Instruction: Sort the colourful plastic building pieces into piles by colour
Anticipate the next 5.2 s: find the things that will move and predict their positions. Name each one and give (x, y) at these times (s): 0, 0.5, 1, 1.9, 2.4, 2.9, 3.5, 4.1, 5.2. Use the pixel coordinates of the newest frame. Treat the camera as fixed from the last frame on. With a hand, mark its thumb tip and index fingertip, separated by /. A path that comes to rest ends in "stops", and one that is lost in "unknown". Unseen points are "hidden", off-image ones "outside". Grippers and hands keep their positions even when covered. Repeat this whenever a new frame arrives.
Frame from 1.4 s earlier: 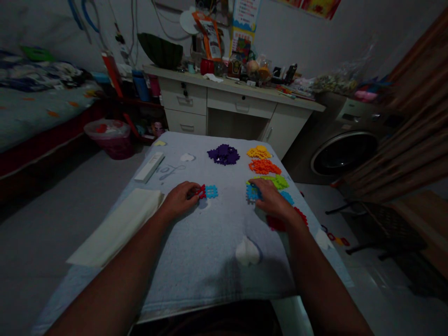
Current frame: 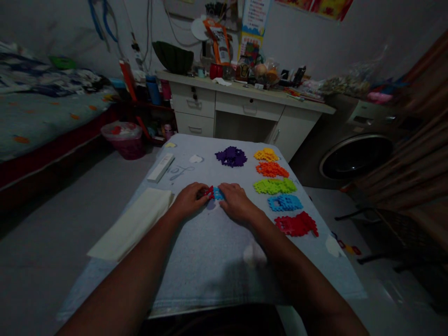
blue square piece: (218, 193) (219, 196) (265, 198) hidden hidden hidden hidden hidden hidden
red triangle piece: (210, 193) (209, 194) (209, 193) (209, 193) (207, 194) (212, 205) (219, 210) (301, 211) hidden
left hand: (209, 197)/(210, 191) (210, 199)/(209, 191) (208, 199)/(209, 193) (204, 191)/(206, 186) (198, 188)/(203, 183) (199, 190)/(204, 185) (179, 190)/(182, 187) (175, 187)/(178, 186) (186, 182)/(183, 183)
right hand: (220, 204)/(216, 190) (223, 201)/(217, 190) (270, 203)/(263, 188) (248, 205)/(243, 193) (212, 209)/(206, 196) (214, 210)/(215, 208) (224, 212)/(219, 207) (298, 219)/(290, 211) (308, 226)/(294, 218)

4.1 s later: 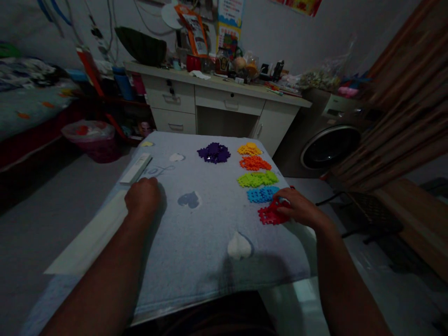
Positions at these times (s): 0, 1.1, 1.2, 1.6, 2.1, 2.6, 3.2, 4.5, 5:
left hand: (153, 188)/(157, 187) (166, 182)/(163, 183) (165, 182)/(163, 182) (163, 184)/(166, 179) (157, 183)/(161, 179) (163, 180)/(159, 177) (170, 183)/(170, 177) (193, 193)/(192, 183) (192, 193)/(192, 184)
right hand: (279, 208)/(272, 201) (288, 214)/(276, 208) (288, 214)/(276, 208) (264, 203)/(256, 195) (204, 204)/(202, 199) (205, 202)/(202, 198) (204, 202)/(202, 198) (212, 195)/(208, 191) (280, 179)/(278, 178)

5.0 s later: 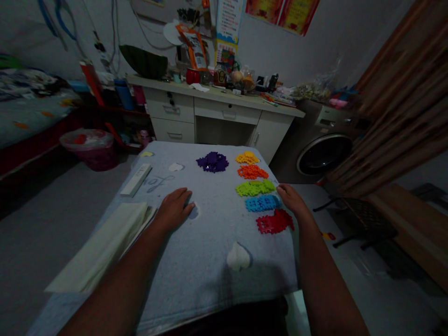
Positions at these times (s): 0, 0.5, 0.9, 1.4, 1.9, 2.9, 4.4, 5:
pile of red pieces: (274, 222) (273, 226) (271, 231) (247, 227) (210, 197) (215, 197) (211, 199) (207, 195)
pile of blue pieces: (262, 203) (262, 203) (262, 203) (262, 203) (262, 203) (249, 204) (215, 191) (212, 191)
pile of lime green pieces: (255, 189) (255, 189) (255, 189) (255, 189) (255, 189) (255, 189) (249, 188) (231, 190)
left hand: (192, 203)/(191, 194) (192, 204)/(192, 194) (203, 216)/(202, 203) (241, 244)/(238, 212) (214, 206)/(204, 180) (217, 210)/(212, 195) (205, 194)/(204, 189) (216, 206)/(207, 183)
right hand: (277, 188)/(275, 187) (275, 209)/(279, 202) (262, 220)/(270, 211) (239, 216)/(241, 211) (215, 185)/(215, 183) (247, 212)/(254, 194) (252, 185)/(263, 178) (233, 187)/(235, 179)

